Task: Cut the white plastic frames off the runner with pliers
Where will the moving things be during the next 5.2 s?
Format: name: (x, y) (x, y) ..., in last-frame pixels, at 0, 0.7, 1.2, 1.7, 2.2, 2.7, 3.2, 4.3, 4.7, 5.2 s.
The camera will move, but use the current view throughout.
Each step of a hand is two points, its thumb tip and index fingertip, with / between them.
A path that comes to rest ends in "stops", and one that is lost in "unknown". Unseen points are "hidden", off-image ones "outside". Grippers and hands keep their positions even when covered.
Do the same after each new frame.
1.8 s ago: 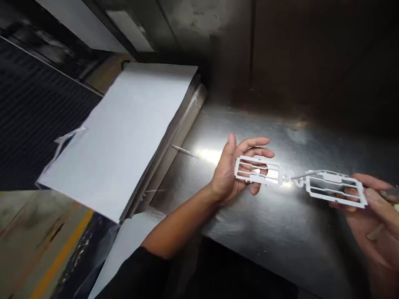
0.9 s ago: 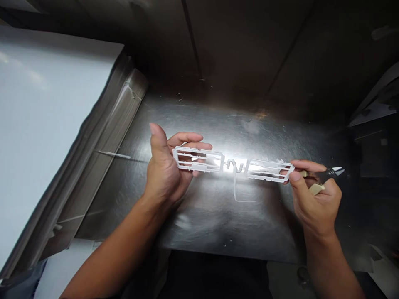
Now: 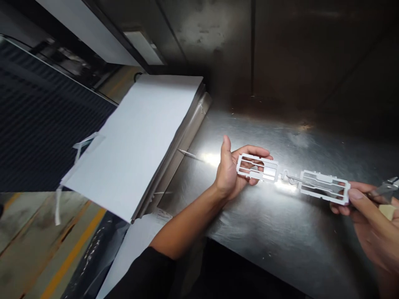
cutting pliers with cream handles: (384, 194) outside outside (320, 201) (315, 201) (314, 201) (315, 201) (272, 212) (310, 214) (339, 208)
white plastic frame: (257, 168) (270, 167) (276, 179) (278, 175) (284, 185) (285, 186) (285, 187) (247, 216) (253, 212) (257, 219)
white plastic frame: (324, 187) (341, 183) (361, 186) (367, 171) (374, 187) (375, 192) (375, 192) (303, 187) (278, 160) (282, 183)
curved white plastic runner: (289, 178) (299, 173) (313, 181) (316, 173) (323, 185) (325, 188) (325, 188) (295, 192) (285, 193) (310, 206)
left hand: (227, 125)/(266, 156) (268, 154)/(266, 151) (289, 183)/(282, 175) (285, 175)/(278, 171) (289, 186)/(286, 181) (292, 189)/(286, 184) (290, 189)/(287, 184) (297, 194)/(286, 193) (297, 176)/(268, 176) (301, 190)/(285, 184)
right hand: (344, 192)/(346, 186) (367, 192)/(371, 187) (386, 189)/outside (317, 204)/(305, 203) (310, 204)/(301, 205) (310, 204)/(308, 218) (312, 205)/(311, 219) (268, 222)/(280, 223) (294, 212)/(294, 207) (314, 204)/(313, 212)

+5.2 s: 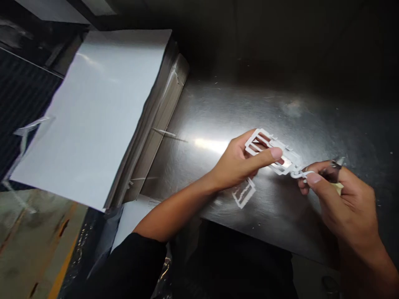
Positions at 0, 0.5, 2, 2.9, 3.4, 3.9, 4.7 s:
cutting pliers with cream handles: (332, 173) (306, 167) (310, 168) (307, 176) (300, 169) (293, 170) (283, 170)
white plastic frame: (244, 193) (244, 193) (251, 196) (251, 196) (219, 183) (210, 188) (212, 192)
white plastic frame: (271, 151) (272, 143) (277, 152) (280, 151) (254, 126) (239, 127) (245, 129)
curved white plastic runner: (302, 174) (315, 143) (322, 155) (320, 156) (302, 157) (293, 160) (280, 163)
left hand: (292, 155)/(275, 153) (281, 137)/(255, 147) (283, 149)/(263, 157) (290, 146)/(265, 152) (262, 129)/(254, 145) (255, 126)/(245, 155) (258, 134)/(284, 152)
right hand: (306, 172)/(304, 181) (308, 173)/(311, 146) (303, 172)/(331, 136) (312, 172)/(315, 138) (292, 172)/(307, 143) unknown

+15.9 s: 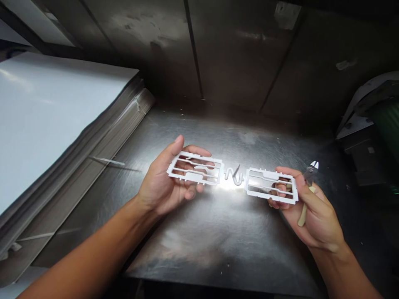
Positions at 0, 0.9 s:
left hand: (189, 133)/(207, 157) (184, 128)/(211, 153)
right hand: (297, 175)/(279, 172) (297, 169)/(286, 181)

